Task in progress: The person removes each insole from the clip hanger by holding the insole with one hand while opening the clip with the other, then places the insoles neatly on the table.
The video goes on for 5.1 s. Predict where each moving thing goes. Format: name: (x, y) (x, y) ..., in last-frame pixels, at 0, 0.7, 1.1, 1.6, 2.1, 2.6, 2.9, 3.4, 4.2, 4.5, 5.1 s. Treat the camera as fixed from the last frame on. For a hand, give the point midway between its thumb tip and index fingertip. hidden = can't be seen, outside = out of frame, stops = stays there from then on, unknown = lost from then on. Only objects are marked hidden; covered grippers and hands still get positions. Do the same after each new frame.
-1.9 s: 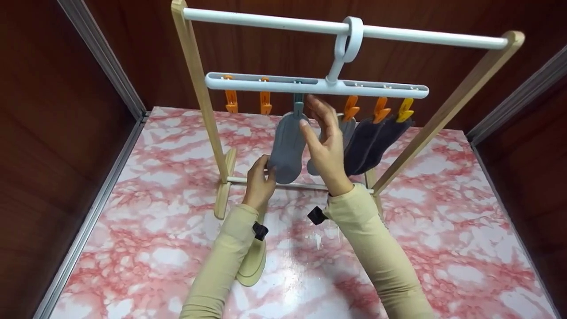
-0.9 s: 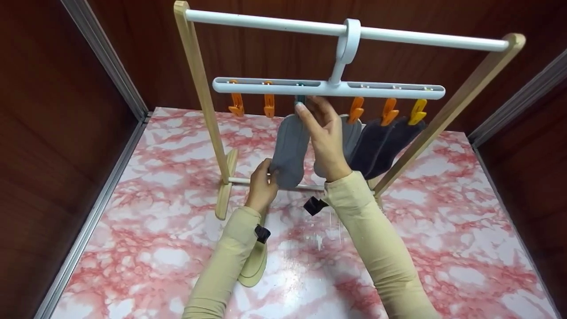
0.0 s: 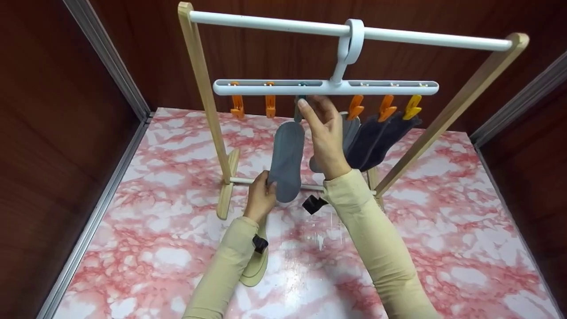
gray-blue insole: (287, 161) (284, 165) (282, 167) (283, 168) (282, 171) (281, 178) (282, 182) (286, 200) (291, 227) (290, 233) (290, 237)
left hand: (280, 177) (277, 182) (276, 183) (276, 184) (274, 187) (273, 192) (278, 198) (282, 214) (285, 236) stops
right hand: (307, 98) (303, 98) (304, 96) (304, 96) (303, 99) (300, 109) (294, 125) (298, 143) (307, 147) stops

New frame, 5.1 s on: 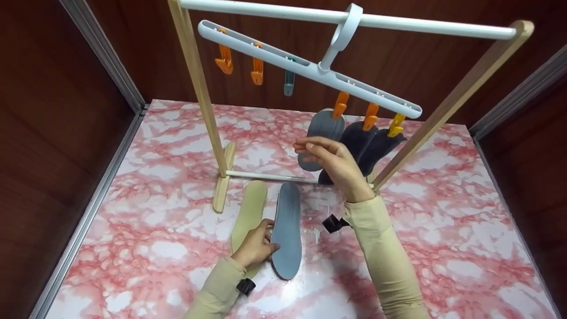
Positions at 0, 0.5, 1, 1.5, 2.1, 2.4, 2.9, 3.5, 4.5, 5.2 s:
gray-blue insole: (322, 132) (322, 132) (322, 132) (322, 132) (322, 132) (322, 132) (322, 132) (324, 134) (319, 144) (321, 147)
left hand: (282, 232) (283, 230) (282, 230) (281, 229) (296, 200) (296, 183) (304, 159) (308, 157) (303, 167) (304, 167)
right hand: (306, 141) (308, 141) (315, 142) (326, 137) (335, 134) (343, 130) (348, 128) (351, 126) (344, 106) (345, 98)

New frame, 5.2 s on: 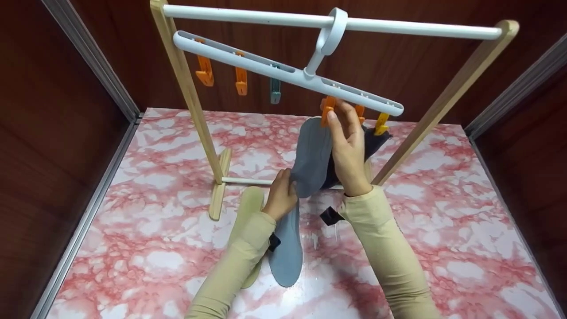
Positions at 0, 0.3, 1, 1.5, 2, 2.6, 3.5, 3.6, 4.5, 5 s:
gray-blue insole: (312, 157) (312, 157) (311, 160) (304, 167) (295, 179) (285, 197) (286, 222) stops
left hand: (299, 173) (299, 173) (299, 185) (291, 189) (283, 204) (278, 223) (281, 249) (281, 251) (280, 245) (279, 241)
right hand: (337, 104) (335, 103) (338, 98) (336, 99) (335, 100) (336, 103) (336, 106) (336, 105) (328, 115) (330, 118)

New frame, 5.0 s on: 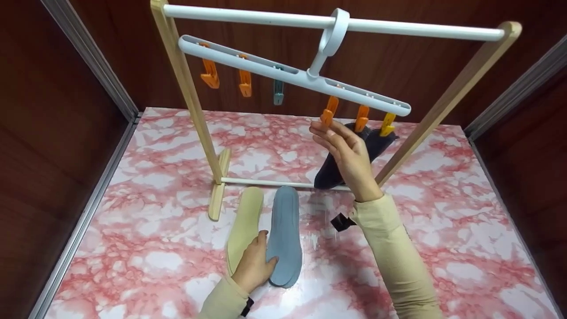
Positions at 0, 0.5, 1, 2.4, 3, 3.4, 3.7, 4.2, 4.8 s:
dark navy insole: (330, 169) (330, 169) (330, 169) (330, 169) (341, 155) (341, 156) (343, 156) (346, 160) (347, 163)
left hand: (278, 243) (276, 244) (276, 240) (316, 180) (326, 173) (329, 175) (327, 179) (326, 181) (327, 185)
right hand: (330, 122) (328, 124) (332, 129) (365, 136) (373, 135) (374, 135) (375, 133) (384, 129) (378, 113)

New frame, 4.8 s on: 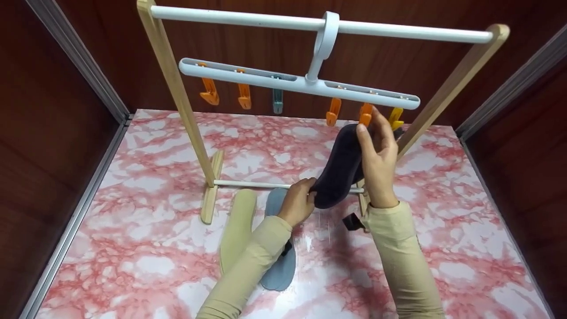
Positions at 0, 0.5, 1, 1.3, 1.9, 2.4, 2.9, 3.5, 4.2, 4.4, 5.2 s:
dark navy insole: (340, 167) (342, 169) (342, 169) (342, 172) (340, 182) (333, 188) (328, 202) (323, 218) (320, 233) (321, 235) (322, 247)
left hand: (321, 186) (322, 187) (323, 189) (322, 194) (320, 203) (314, 214) (317, 226) (315, 240) (313, 253) (315, 254) (316, 262)
right hand: (371, 115) (370, 113) (369, 113) (370, 111) (371, 111) (369, 110) (366, 114) (363, 120) (358, 125) (359, 127) (355, 130)

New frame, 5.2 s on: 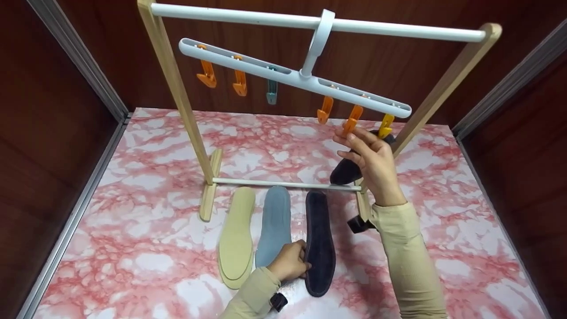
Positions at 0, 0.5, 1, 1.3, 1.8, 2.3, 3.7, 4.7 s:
dark navy insole: (348, 168) (348, 168) (348, 168) (348, 168) (348, 168) (348, 168) (374, 150) (377, 157)
left hand: (314, 259) (313, 248) (316, 232) (322, 207) (326, 193) (331, 177) (339, 174) (342, 179)
right hand: (352, 127) (352, 129) (354, 130) (354, 130) (357, 133) (386, 134) (403, 128) (398, 121)

